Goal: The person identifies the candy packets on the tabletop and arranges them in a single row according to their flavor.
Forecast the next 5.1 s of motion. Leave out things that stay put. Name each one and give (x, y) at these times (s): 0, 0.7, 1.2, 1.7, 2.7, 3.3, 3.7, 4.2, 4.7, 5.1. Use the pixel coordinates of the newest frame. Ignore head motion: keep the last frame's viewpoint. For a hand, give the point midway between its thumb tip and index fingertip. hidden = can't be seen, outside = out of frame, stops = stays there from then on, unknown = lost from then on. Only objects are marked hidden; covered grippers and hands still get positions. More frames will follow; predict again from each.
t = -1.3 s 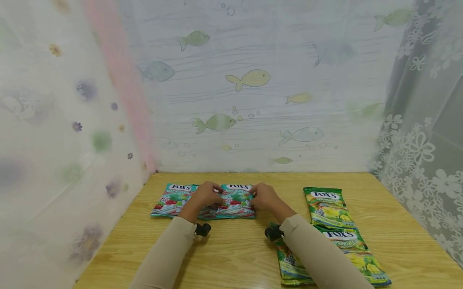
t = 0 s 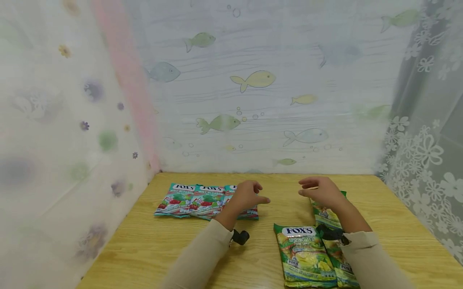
green Fox's candy packet: (327, 214) (327, 214) (332, 210) (332, 210) (333, 206) (322, 200) (314, 197) (300, 196) (288, 197) (281, 200)
left hand: (265, 195) (293, 204) (312, 206) (319, 208) (321, 203) (309, 198) (300, 196) (284, 193) (272, 193) (268, 198)
right hand: (296, 187) (343, 194) (344, 203) (345, 204) (345, 198) (334, 194) (325, 190) (311, 188) (299, 189) (292, 193)

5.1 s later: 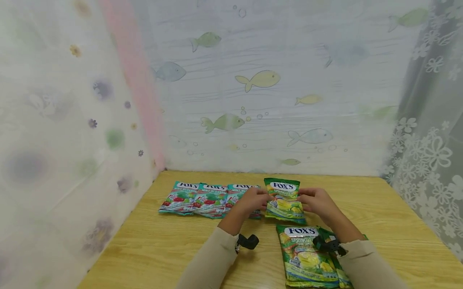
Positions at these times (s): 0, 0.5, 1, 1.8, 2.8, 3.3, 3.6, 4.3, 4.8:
left hand: (271, 197) (263, 200) (261, 200) (266, 204) (273, 215) (276, 221) (274, 228) (282, 247) (283, 246)
right hand: (296, 193) (289, 198) (289, 202) (290, 203) (309, 218) (315, 230) (318, 237) stops

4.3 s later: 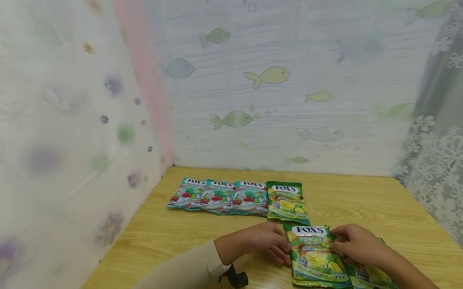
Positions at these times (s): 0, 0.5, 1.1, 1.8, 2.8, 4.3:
green Fox's candy packet: (315, 255) (316, 255) (316, 250) (322, 229) (327, 196) (323, 205)
left hand: (289, 245) (291, 244) (291, 236) (296, 213) (306, 183) (305, 194)
right hand: (327, 238) (327, 240) (327, 236) (332, 215) (339, 186) (331, 197)

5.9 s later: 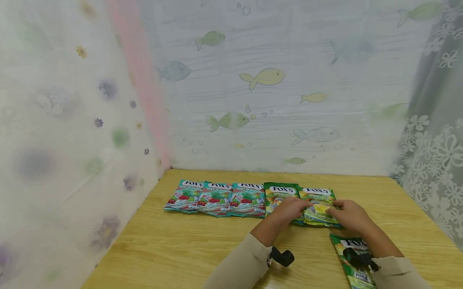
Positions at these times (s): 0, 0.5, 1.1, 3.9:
green Fox's candy packet: (357, 262) (357, 262) (357, 262) (374, 246)
left hand: (310, 205) (311, 205) (314, 208) (348, 246)
right hand: (327, 205) (328, 205) (335, 202) (384, 234)

